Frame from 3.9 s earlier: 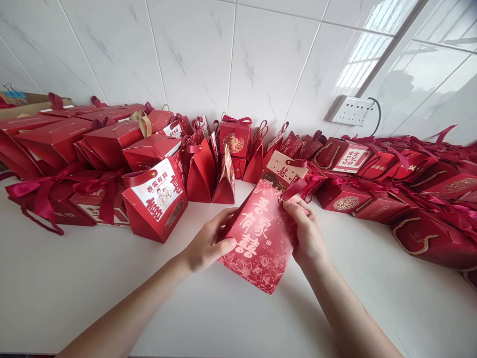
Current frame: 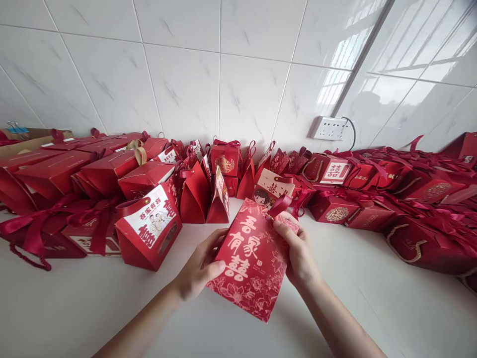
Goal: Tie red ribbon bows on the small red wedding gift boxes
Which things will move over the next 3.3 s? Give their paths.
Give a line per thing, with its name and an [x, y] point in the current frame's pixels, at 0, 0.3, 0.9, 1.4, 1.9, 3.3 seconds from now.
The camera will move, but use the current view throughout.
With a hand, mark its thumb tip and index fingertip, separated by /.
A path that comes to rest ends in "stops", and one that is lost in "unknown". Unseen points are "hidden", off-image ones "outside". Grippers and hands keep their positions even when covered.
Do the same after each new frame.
red floral gift box with large characters: [250, 261] [251, 261] [250, 262] [255, 257] [267, 254] [250, 246]
left hand: [229, 261]/[239, 234] [231, 264]/[240, 235] [232, 265]/[241, 236] [222, 258]/[238, 228] [234, 267]/[243, 239] [228, 239]/[231, 226]
right hand: [275, 220]/[276, 223] [275, 217]/[276, 223] [275, 216]/[277, 223] [278, 213]/[272, 217] [274, 217]/[266, 225] [281, 222]/[279, 211]

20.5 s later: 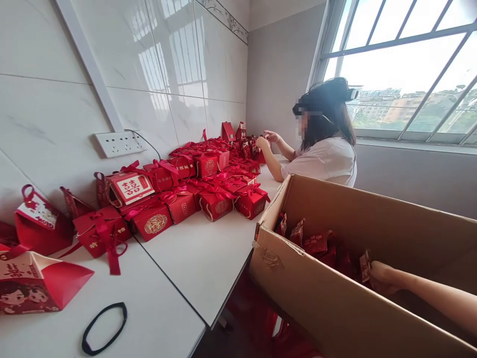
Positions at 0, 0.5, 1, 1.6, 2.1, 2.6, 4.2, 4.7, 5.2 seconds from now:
red box with bow and rope handle: [215, 202] [215, 202] [215, 202] [215, 202] [224, 211] hidden hidden hidden hidden

